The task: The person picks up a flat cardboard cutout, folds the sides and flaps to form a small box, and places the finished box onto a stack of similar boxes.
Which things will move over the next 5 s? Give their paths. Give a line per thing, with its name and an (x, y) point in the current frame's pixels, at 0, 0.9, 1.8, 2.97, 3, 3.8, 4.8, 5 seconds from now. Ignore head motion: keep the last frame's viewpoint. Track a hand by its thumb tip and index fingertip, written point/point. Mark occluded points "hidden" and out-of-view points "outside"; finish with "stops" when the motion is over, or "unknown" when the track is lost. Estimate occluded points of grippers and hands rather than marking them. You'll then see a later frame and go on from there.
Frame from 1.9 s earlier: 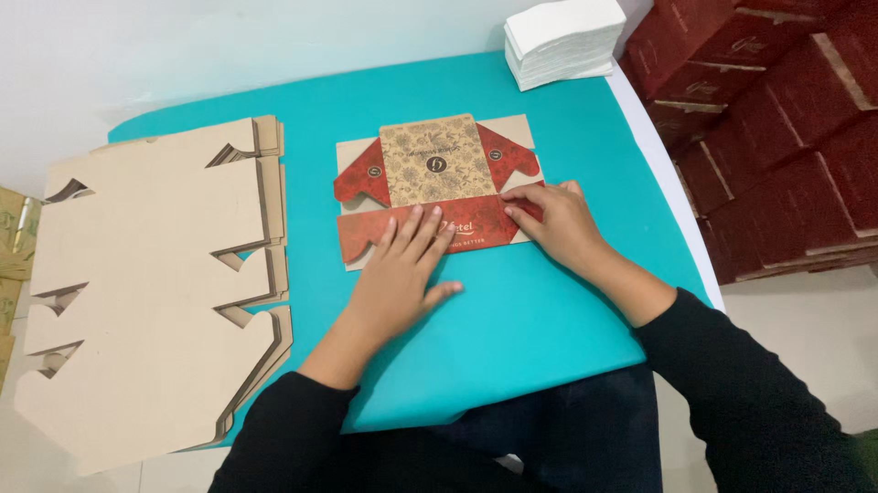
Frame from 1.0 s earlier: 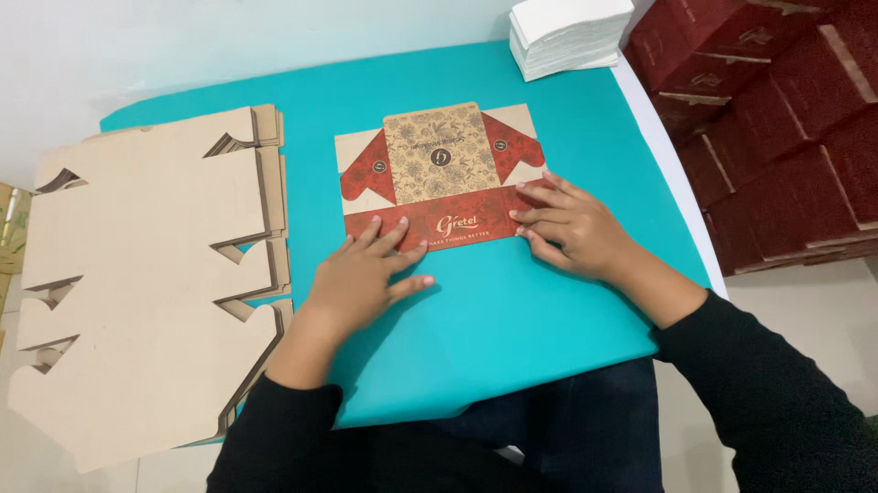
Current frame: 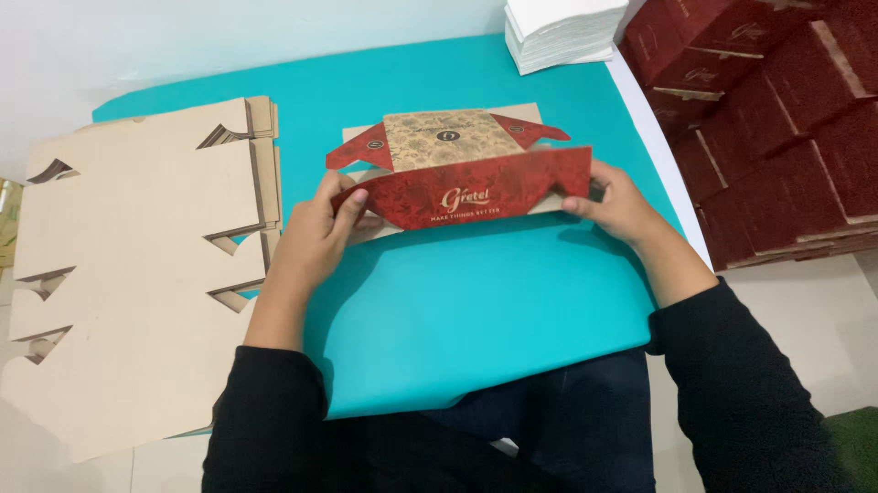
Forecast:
red and tan printed cardboard box cutout: (453, 175) (442, 155) (435, 159) (434, 155) (435, 156) (430, 183) (456, 178) (457, 187)
left hand: (368, 193)/(363, 200) (370, 190)/(267, 129) (414, 235)/(408, 197) (359, 189)/(319, 162) (359, 188)/(320, 164) (338, 166)/(335, 146) (334, 165)/(198, 132) (337, 215)/(341, 150)
right hand: (557, 205)/(557, 171) (506, 157)/(528, 108) (470, 212)/(453, 198) (526, 145)/(534, 137) (522, 138)/(533, 134) (527, 141)/(518, 129) (585, 198)/(569, 200) (580, 225)/(563, 218)

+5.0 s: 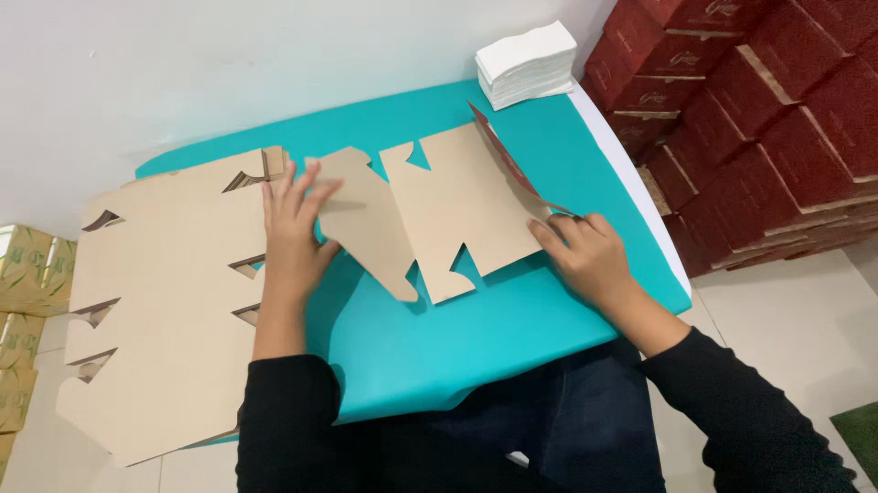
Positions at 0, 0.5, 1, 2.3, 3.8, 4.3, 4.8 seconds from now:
left hand: (342, 238)/(342, 182) (346, 284)/(358, 253) (354, 292)/(353, 280) (351, 274)/(347, 253) (393, 267)/(402, 260) (417, 277)/(419, 263) (421, 279)/(420, 263)
right hand: (550, 229)/(535, 225) (513, 273)/(520, 263) (408, 265)/(413, 260) (423, 268)/(413, 264) (438, 255)/(442, 232) (437, 239)/(439, 209) (451, 254)/(463, 255)

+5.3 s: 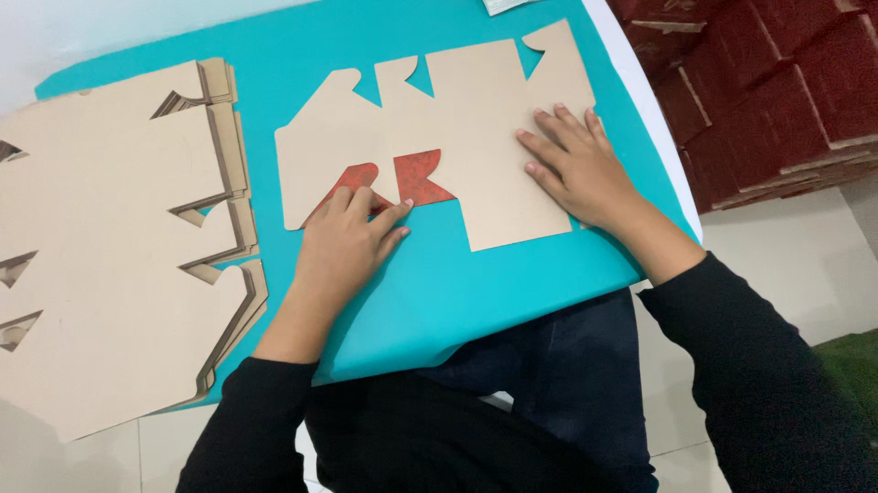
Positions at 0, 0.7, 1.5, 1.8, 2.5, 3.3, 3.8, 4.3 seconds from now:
left hand: (404, 227)/(401, 209) (500, 243)/(482, 186) (486, 225)/(466, 164) (501, 248)/(505, 182) (491, 240)/(483, 186) (491, 241)/(480, 186) (492, 245)/(483, 185) (502, 236)/(484, 184)
right hand: (529, 167)/(520, 138) (576, 171)/(554, 152) (541, 170)/(557, 167) (549, 169)/(556, 167) (509, 205)/(495, 198) (591, 182)/(572, 177) (615, 186)/(603, 168) (592, 164)/(613, 159)

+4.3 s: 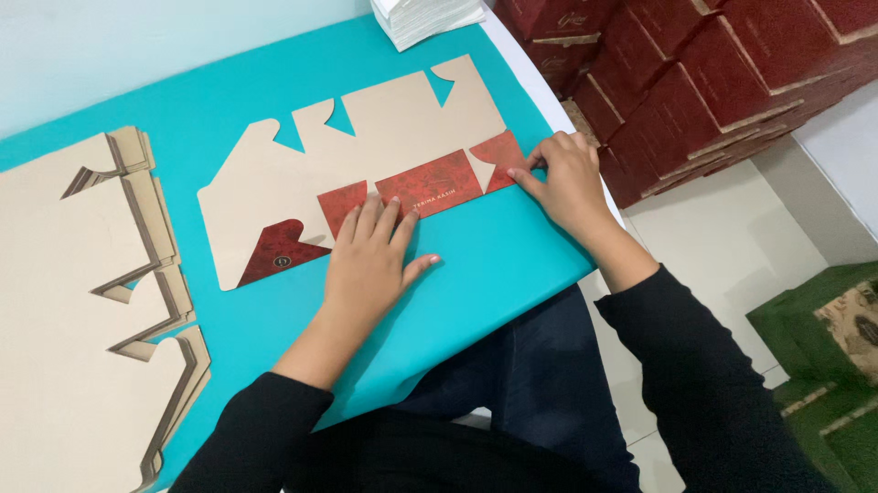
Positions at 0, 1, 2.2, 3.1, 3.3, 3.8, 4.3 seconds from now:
red and tan printed cardboard box cutout: (365, 164) (366, 166) (375, 193) (410, 223) (409, 210) (393, 176) (396, 175)
left hand: (438, 260)/(414, 212) (509, 232)/(488, 191) (414, 314)/(332, 279) (324, 344)/(366, 328) (303, 310)/(339, 292) (312, 290)/(290, 218) (288, 263)/(282, 262)
right hand: (515, 176)/(534, 169) (539, 177)/(535, 179) (465, 272)/(464, 287) (484, 207)/(487, 196) (427, 226)/(408, 191) (401, 218)/(418, 176) (317, 247)/(325, 242)

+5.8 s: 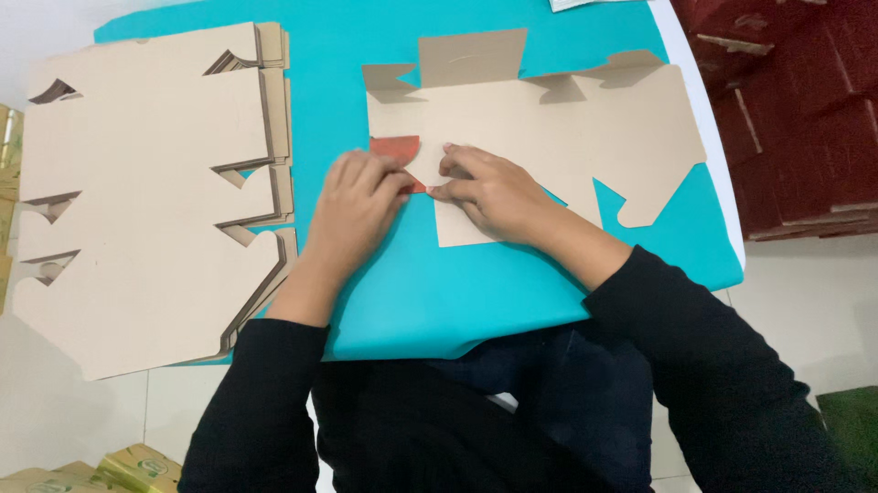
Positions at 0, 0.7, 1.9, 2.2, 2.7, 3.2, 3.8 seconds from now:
red and tan printed cardboard box cutout: (521, 141) (520, 129) (517, 120) (521, 119) stops
left hand: (407, 201)/(409, 183) (417, 185)/(416, 179) (437, 178)/(414, 171) (441, 180)/(417, 170) (443, 180)/(416, 167) (461, 188)/(458, 165) (511, 170)/(507, 150)
right hand: (447, 197)/(438, 197) (561, 179)/(535, 162) (519, 156)/(537, 160) (481, 188)/(473, 188) (531, 184)/(530, 182) (624, 158)/(602, 141) (605, 179)/(592, 162)

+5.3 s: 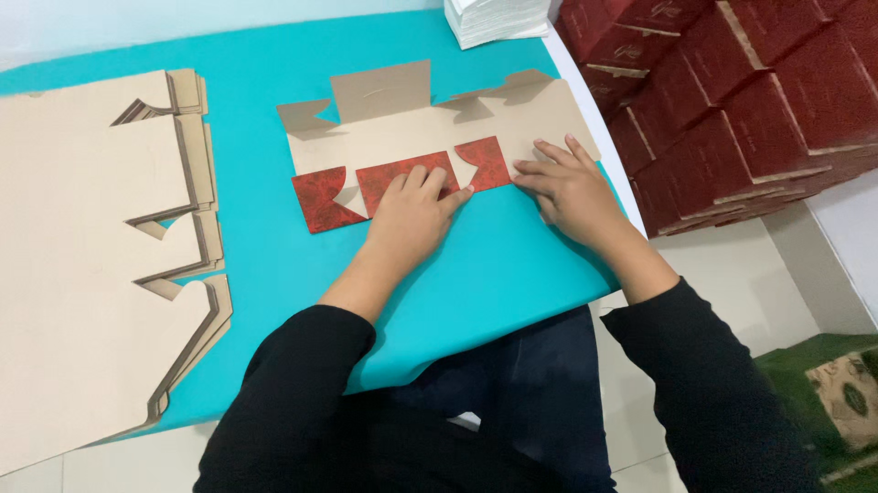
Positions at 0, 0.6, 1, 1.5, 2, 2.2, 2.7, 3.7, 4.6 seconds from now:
red and tan printed cardboard box cutout: (436, 144) (439, 148) (438, 144) (436, 143) (433, 143) (432, 142) (434, 144) (419, 137) (426, 153)
left hand: (449, 211)/(464, 194) (448, 209)/(440, 190) (505, 203)/(513, 167) (483, 184)/(489, 173) (503, 200)/(511, 181) (509, 203)/(510, 182) (510, 208)/(511, 184) (494, 308)/(456, 236) (457, 298)/(448, 272)
right hand: (530, 187)/(515, 182) (543, 233)/(539, 182) (547, 227)/(549, 177) (570, 207)/(561, 173) (553, 154)/(560, 143) (551, 160)/(560, 141) (538, 186)/(540, 182) (458, 254)/(465, 265) (512, 279)/(506, 247)

